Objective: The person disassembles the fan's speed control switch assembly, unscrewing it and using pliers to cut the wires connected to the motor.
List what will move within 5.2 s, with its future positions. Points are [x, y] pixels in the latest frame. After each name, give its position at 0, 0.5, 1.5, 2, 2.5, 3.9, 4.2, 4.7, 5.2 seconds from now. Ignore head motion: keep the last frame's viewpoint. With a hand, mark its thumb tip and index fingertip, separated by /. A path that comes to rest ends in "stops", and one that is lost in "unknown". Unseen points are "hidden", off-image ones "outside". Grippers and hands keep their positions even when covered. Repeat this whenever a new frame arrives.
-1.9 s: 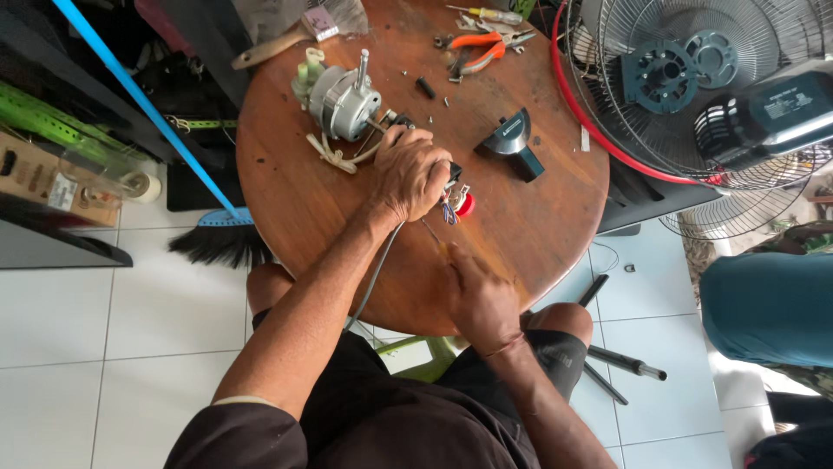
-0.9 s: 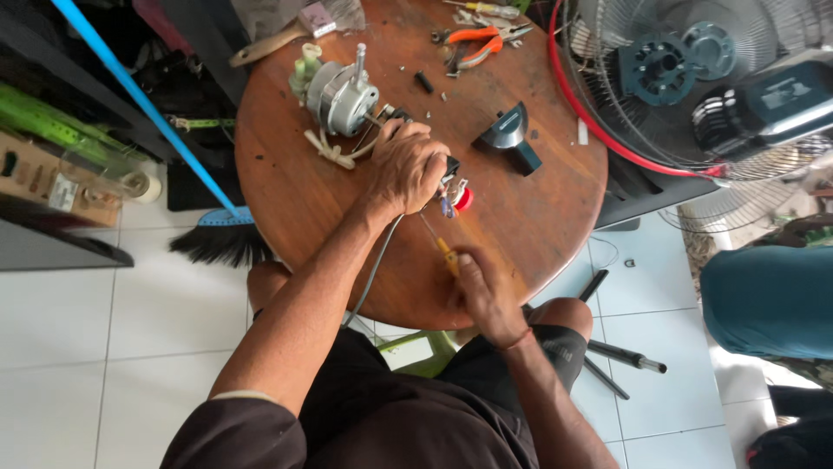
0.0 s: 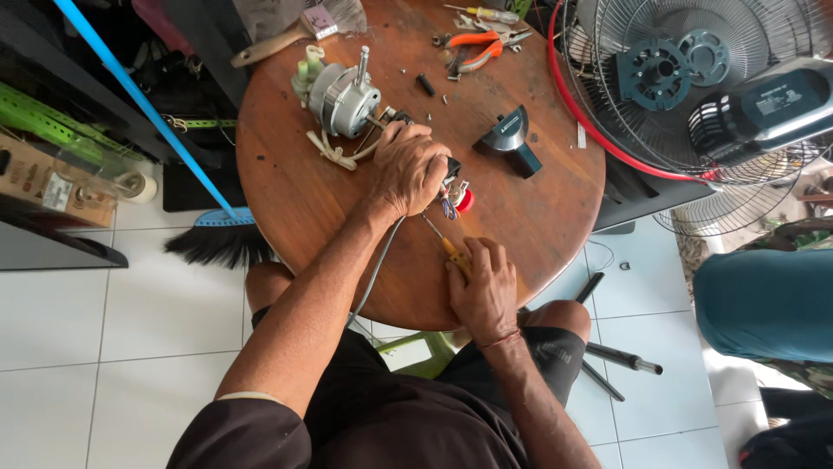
yellow-handled screwdriver: [453, 251] [455, 253] [454, 256] [456, 259] [507, 260] [482, 207] [510, 213] [477, 255] [474, 250]
black fan neck housing with wires: [448, 168] [447, 168] [447, 166] [446, 170] [421, 170] [421, 170] [435, 170] stops
grey power cord: [375, 271] [375, 271] [375, 271] [375, 271] [407, 211] [402, 220] [356, 274] stops
left hand: [447, 165]/[450, 163] [446, 163]/[451, 164] [445, 163]/[452, 162] [444, 169]/[450, 140] [407, 228]/[406, 223] [403, 234]/[410, 194] [407, 211]/[441, 185] [421, 214]/[444, 180] [425, 215]/[445, 181]
right hand: [450, 274]/[467, 248] [469, 271]/[476, 241] [452, 279]/[462, 260] [451, 283]/[465, 259] [499, 271]/[509, 255] [486, 247]/[504, 214] [520, 245]/[529, 227] [491, 287]/[497, 266] [489, 277]/[493, 259]

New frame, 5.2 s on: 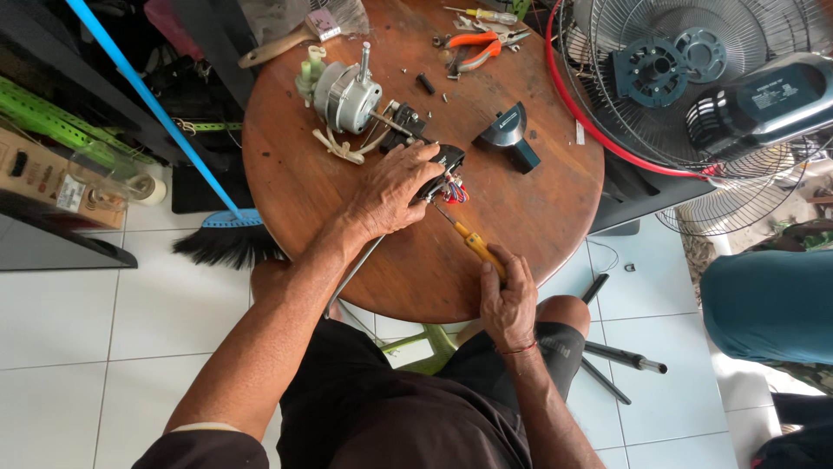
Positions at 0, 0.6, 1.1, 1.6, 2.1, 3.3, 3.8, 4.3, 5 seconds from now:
right hand: [489, 269]/[492, 251] [507, 259]/[482, 256] [504, 259]/[502, 249] [483, 266]/[486, 254] [483, 264]/[485, 251] [495, 260]/[489, 257] [494, 258]/[487, 256] [493, 257]/[485, 256] [487, 264]/[499, 244]

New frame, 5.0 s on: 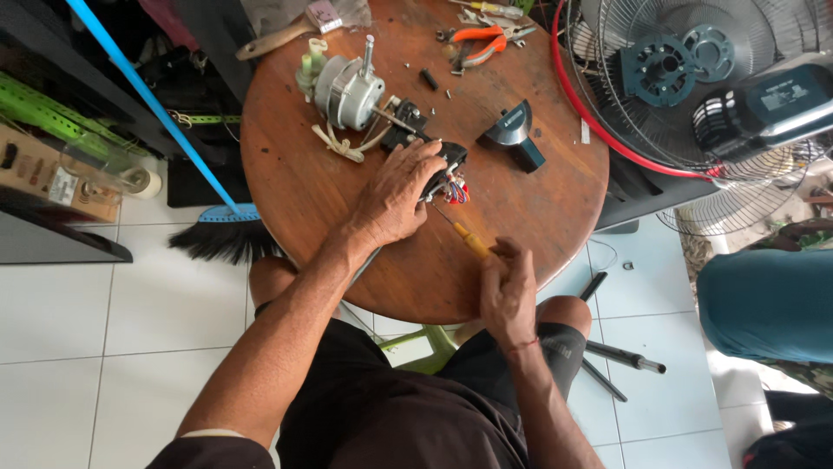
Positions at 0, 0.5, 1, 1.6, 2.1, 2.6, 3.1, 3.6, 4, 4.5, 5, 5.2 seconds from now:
yellow-handled screwdriver: [472, 241] [477, 241] [475, 244] [475, 244] [516, 247] [487, 198] [480, 200] stops
right hand: [491, 266]/[504, 246] [486, 265]/[512, 242] [503, 264]/[509, 243] [488, 265]/[505, 244] [528, 278]/[540, 259] [494, 220]/[502, 209] [431, 211]/[437, 211] stops

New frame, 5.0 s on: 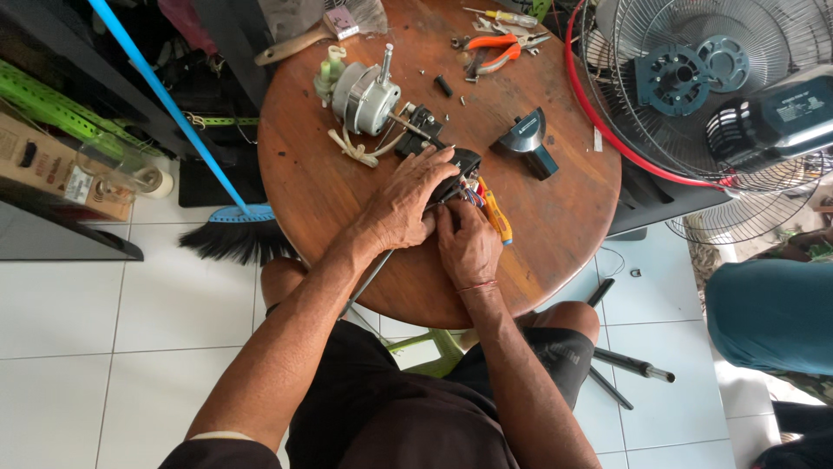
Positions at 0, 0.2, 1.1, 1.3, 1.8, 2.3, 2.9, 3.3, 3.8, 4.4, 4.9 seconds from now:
yellow-handled screwdriver: [492, 206] [492, 206] [496, 203] [520, 215] [533, 252] [502, 262] [495, 248] [495, 248] [502, 242] stops
right hand: [442, 214]/[447, 212] [443, 216]/[449, 211] [501, 236]/[516, 214] [527, 251]/[539, 233] [544, 291]/[546, 276] [520, 296]/[523, 275] [513, 281]/[516, 262] [515, 275]/[510, 261] [533, 261]/[528, 243] [521, 256]/[542, 229] [515, 265]/[528, 237]

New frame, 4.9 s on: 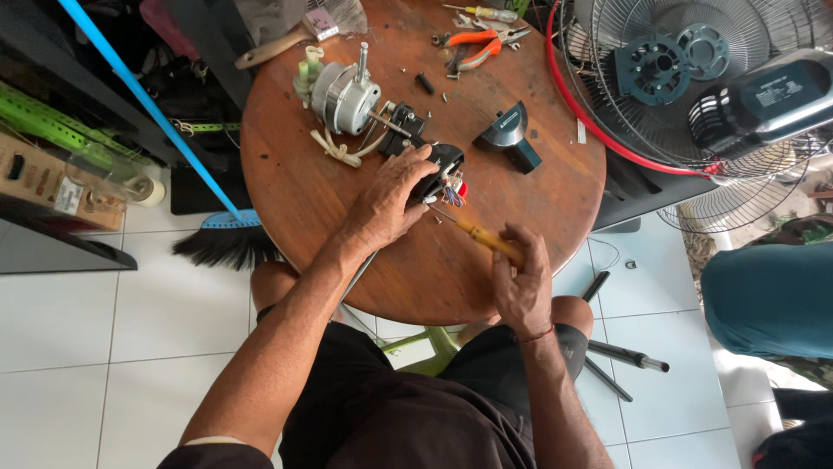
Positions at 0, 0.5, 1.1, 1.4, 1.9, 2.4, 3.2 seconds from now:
yellow-handled screwdriver: [480, 234] [543, 227] [470, 189] [470, 189] [470, 189] [476, 180] [481, 166]
black fan neck housing with wires: [440, 162] [436, 162] [416, 160] stops
grey power cord: [361, 272] [361, 272] [403, 210] [382, 198] stops
left hand: [430, 216]/[440, 175] [424, 215]/[435, 177] [410, 225]/[410, 188] [391, 205]/[388, 179] [390, 203]/[388, 184] [384, 200]/[383, 183] [383, 205]/[384, 189]
right hand: [500, 259]/[511, 231] [557, 253]/[570, 240] [431, 245]/[435, 227] [423, 236]/[420, 223] [453, 242]/[444, 233] [481, 225]/[474, 216] [461, 200]/[457, 180]

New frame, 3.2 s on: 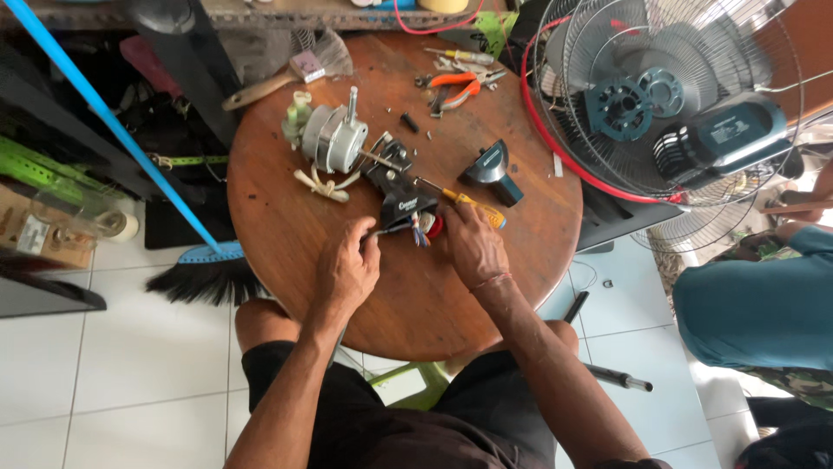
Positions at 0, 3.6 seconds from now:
right hand: [449, 235]/[444, 216] outside

